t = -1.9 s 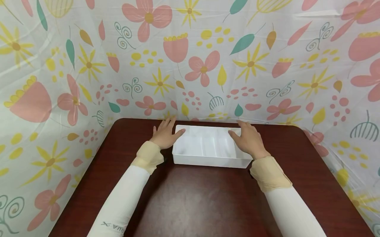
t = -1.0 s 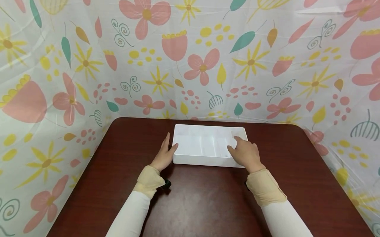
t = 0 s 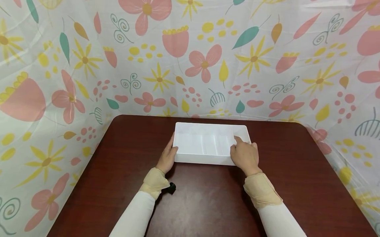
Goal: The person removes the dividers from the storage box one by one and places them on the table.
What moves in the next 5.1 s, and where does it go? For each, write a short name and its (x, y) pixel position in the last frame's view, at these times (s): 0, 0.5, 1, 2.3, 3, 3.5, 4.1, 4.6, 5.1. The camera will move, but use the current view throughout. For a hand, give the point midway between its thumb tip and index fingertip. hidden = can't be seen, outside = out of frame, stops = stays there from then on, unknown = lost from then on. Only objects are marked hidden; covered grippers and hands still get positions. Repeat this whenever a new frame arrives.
white plastic divider: (232, 141) (232, 139) (234, 136) (238, 130) (248, 131) (264, 133) (258, 144) (256, 146) (253, 149)
right hand: (241, 141) (241, 138) (243, 134) (249, 129) (261, 130) (279, 133) (271, 144) (269, 149) (267, 154)

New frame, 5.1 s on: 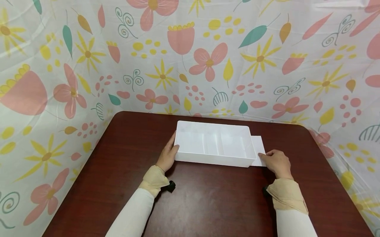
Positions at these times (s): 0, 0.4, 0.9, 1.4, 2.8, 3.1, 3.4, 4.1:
right hand: (269, 156) (269, 158) (268, 158) (268, 154) (237, 141) (229, 142) (226, 145) (227, 146)

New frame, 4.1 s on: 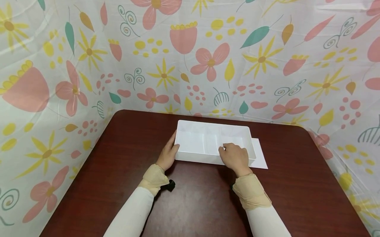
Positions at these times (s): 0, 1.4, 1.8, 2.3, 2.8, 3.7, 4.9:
white plastic divider: (220, 140) (222, 136) (222, 135) (224, 133) (227, 131) (251, 134) (277, 144)
right hand: (227, 146) (229, 142) (229, 141) (231, 138) (235, 136) (261, 140) (288, 150)

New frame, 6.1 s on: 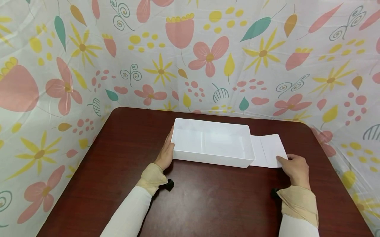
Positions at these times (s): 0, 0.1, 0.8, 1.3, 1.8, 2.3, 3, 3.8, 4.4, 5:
right hand: (288, 157) (288, 157) (289, 158) (288, 157) (287, 151) (275, 143) (243, 140) (213, 141) (207, 142) (208, 144)

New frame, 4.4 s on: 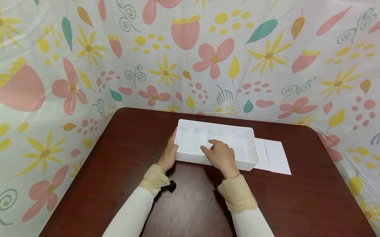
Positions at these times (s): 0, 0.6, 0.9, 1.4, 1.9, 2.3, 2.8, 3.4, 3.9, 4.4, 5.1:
white plastic divider: (207, 137) (207, 138) (208, 137) (208, 137) (208, 136) (209, 134) (211, 133) (214, 132) (214, 131) (217, 130) (231, 128)
right hand: (210, 144) (212, 146) (212, 145) (213, 145) (214, 144) (215, 141) (219, 139) (223, 136) (224, 134) (228, 134) (244, 130)

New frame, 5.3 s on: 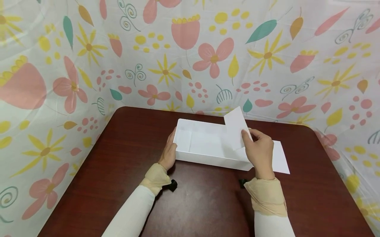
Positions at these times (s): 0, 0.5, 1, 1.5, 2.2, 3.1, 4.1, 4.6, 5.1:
white plastic divider: (237, 128) (253, 131) (267, 135) (284, 136) (295, 143) (296, 155) (294, 157) stops
right hand: (250, 130) (268, 135) (282, 139) (300, 142) (310, 149) (314, 162) (312, 165) stops

